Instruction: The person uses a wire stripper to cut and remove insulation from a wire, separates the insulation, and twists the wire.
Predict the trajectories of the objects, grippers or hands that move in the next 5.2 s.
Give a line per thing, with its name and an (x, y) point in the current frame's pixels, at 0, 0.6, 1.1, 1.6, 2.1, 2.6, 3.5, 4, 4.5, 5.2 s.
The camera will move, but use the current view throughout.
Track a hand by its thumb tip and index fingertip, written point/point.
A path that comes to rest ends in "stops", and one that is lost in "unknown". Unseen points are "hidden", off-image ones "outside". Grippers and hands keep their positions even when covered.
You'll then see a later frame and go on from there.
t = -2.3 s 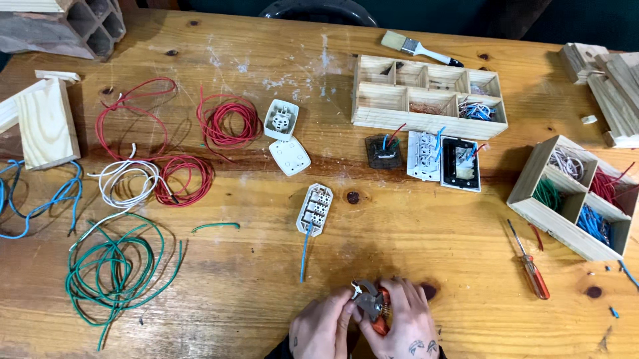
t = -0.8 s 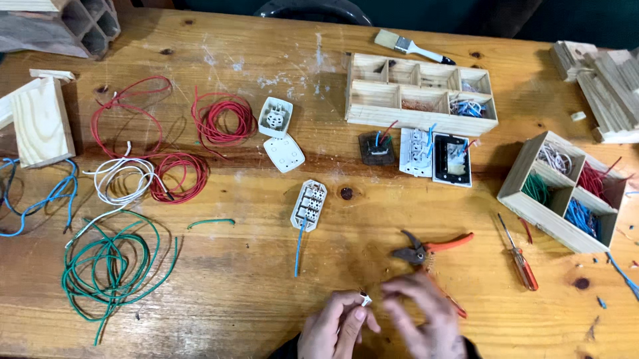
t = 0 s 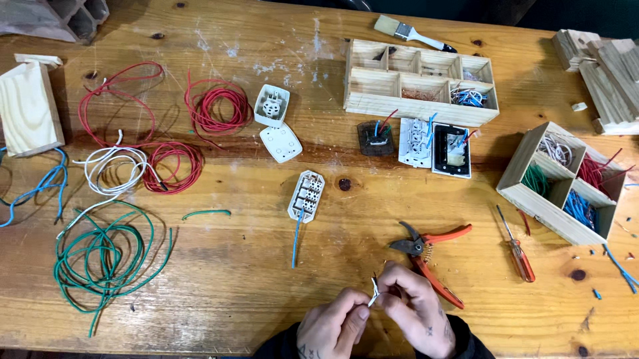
short white wire: (374, 294) (363, 305) (368, 313) (372, 319) (370, 305) (365, 296) (363, 296) (364, 297) (371, 307) (374, 300)
left hand: (365, 309)/(368, 307) (355, 321)/(366, 316) unknown
right hand: (378, 296)/(385, 301) (393, 314)/(385, 308) (415, 302)/(409, 302) (418, 307)/(408, 304) (386, 301)/(366, 294) (383, 289)/(373, 284) (378, 296)/(369, 288) (378, 300)/(369, 283) (391, 310)/(386, 304) (387, 301)/(393, 294)

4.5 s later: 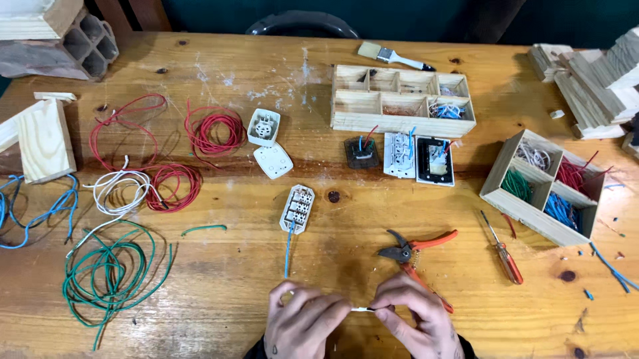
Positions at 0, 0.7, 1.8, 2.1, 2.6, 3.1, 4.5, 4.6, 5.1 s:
orange-handled cutting shears: (414, 254) (414, 254) (414, 254) (420, 253) (403, 302) (372, 306) (373, 304) (375, 303) (393, 300)
short white wire: (357, 309) (362, 303) (351, 319) (345, 316) (345, 305) (353, 291) (355, 289) (356, 288) (353, 293)
left hand: (334, 312)/(346, 307) (353, 310)/(355, 297) (352, 316)/(355, 304) (347, 311)/(345, 303) (346, 299)/(350, 281) (351, 301)/(355, 297) (349, 303)/(355, 308) (346, 304)/(350, 313) (345, 304)/(353, 291)
right hand: (377, 312)/(373, 306) (374, 304)/(378, 296) (381, 318)/(397, 255) (410, 299)/(431, 237) (401, 320)/(411, 280) (370, 319)/(381, 278) (368, 301)/(374, 278) (370, 307)/(377, 276) (386, 298)/(402, 265)

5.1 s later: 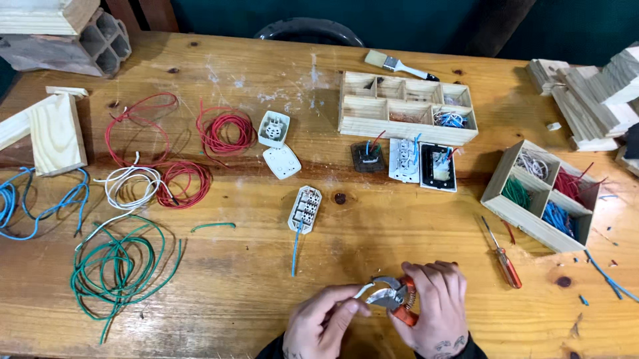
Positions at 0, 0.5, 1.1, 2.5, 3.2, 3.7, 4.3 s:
orange-handled cutting shears: (403, 298) (414, 302) (425, 315) (421, 343) (423, 355) (429, 354) (430, 353)
short white wire: (361, 292) (361, 290) (362, 302) (375, 308) (356, 296) stops
left hand: (354, 302)/(361, 290) (356, 302)/(363, 287) (360, 307)/(365, 293) (354, 305)/(375, 297) (358, 298)/(372, 302) (355, 295)/(370, 301) (359, 301)/(375, 304)
right hand: (392, 299)/(408, 266) (398, 309)/(413, 269) (402, 325)/(395, 288) (407, 353)/(410, 320) outside/(403, 344) outside/(396, 355) outside/(396, 358)

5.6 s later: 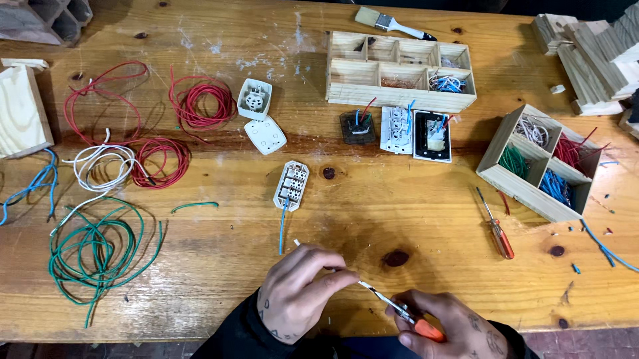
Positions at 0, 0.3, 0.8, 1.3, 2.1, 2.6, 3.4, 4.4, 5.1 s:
orange-handled cutting shears: (417, 323) (416, 322) (413, 321) (415, 309) (411, 302) (409, 299) (396, 325) (411, 309) (405, 331)
short white wire: (337, 268) (337, 268) (342, 266) (337, 266) (351, 279) (372, 265) (388, 261) (382, 250) (406, 258)
left hand: (339, 273)/(355, 273) (340, 275)/(357, 275) (349, 272)/(355, 281) (338, 270)/(351, 273) (348, 292)/(363, 292) (361, 289)/(363, 281) (374, 299)/(367, 291) (370, 304)/(368, 296) (373, 297)/(375, 289)
right hand: (401, 337)/(390, 319) (401, 336)/(391, 322) (396, 339)/(394, 308) (396, 318)/(395, 297) (381, 319)/(377, 300) (377, 293)/(379, 280) (376, 306)/(376, 286) (380, 299)/(389, 287) (381, 305)/(387, 310)

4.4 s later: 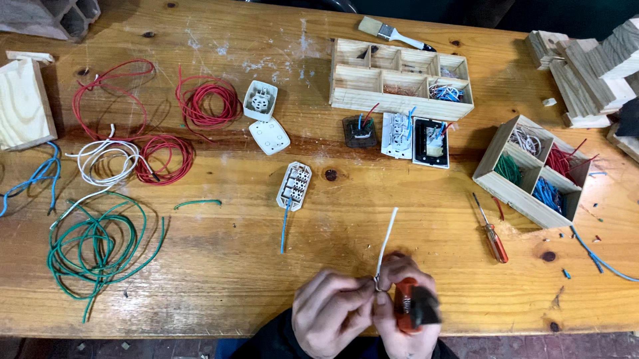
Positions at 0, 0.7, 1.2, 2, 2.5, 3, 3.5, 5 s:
orange-handled cutting shears: (411, 304) (405, 326) (426, 306) (388, 299) (387, 297) (383, 289) (426, 236) (427, 235)
short white wire: (384, 247) (406, 256) (359, 252) (342, 244) (350, 245) (347, 235) (362, 224) (366, 274)
left hand: (373, 299)/(371, 291) (374, 293)/(376, 285) (380, 293)/(376, 291) (364, 268)/(338, 268) (365, 270)/(337, 280) (359, 265)/(335, 276) (359, 271)/(332, 280) (358, 298)/(361, 299)
right hand: (382, 295)/(391, 283) (383, 301)/(388, 306) (396, 297)/(401, 286) (375, 300)/(385, 264) (372, 298)/(373, 271) (362, 292)/(369, 259) (403, 251)/(423, 216) (365, 278)/(356, 285)

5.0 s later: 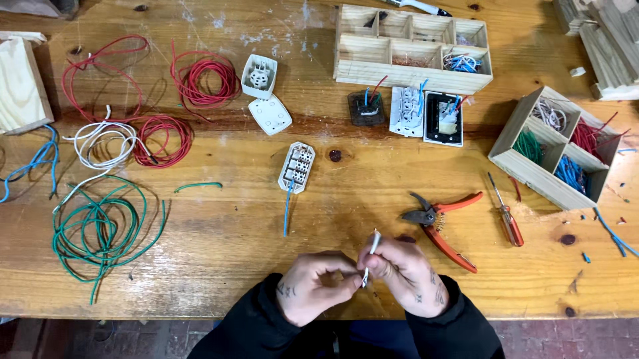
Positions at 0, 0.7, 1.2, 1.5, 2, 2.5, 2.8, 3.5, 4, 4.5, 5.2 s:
short white wire: (370, 257) (390, 252) (383, 251) (355, 250) (354, 246) (367, 250) (355, 227) (338, 228) (327, 234) (345, 254) (348, 233)
left hand: (362, 281)/(365, 283) (366, 278)/(357, 264) (363, 264)/(364, 261) (362, 272)/(364, 262) (365, 271)/(364, 270) (366, 284)/(373, 288) (360, 267)/(363, 269) (339, 252)/(343, 254) (361, 257)/(359, 261) (357, 259)/(354, 254) (362, 255)/(359, 242)
right hand: (369, 263)/(360, 269) (377, 259)/(372, 251) (373, 258)/(368, 251) (361, 260)/(349, 250) (356, 255)/(347, 248) (370, 253)/(353, 261) (366, 249)/(354, 225) (377, 251)/(377, 244) (365, 256)/(371, 252) (370, 261)/(376, 277) (368, 254)/(369, 269)

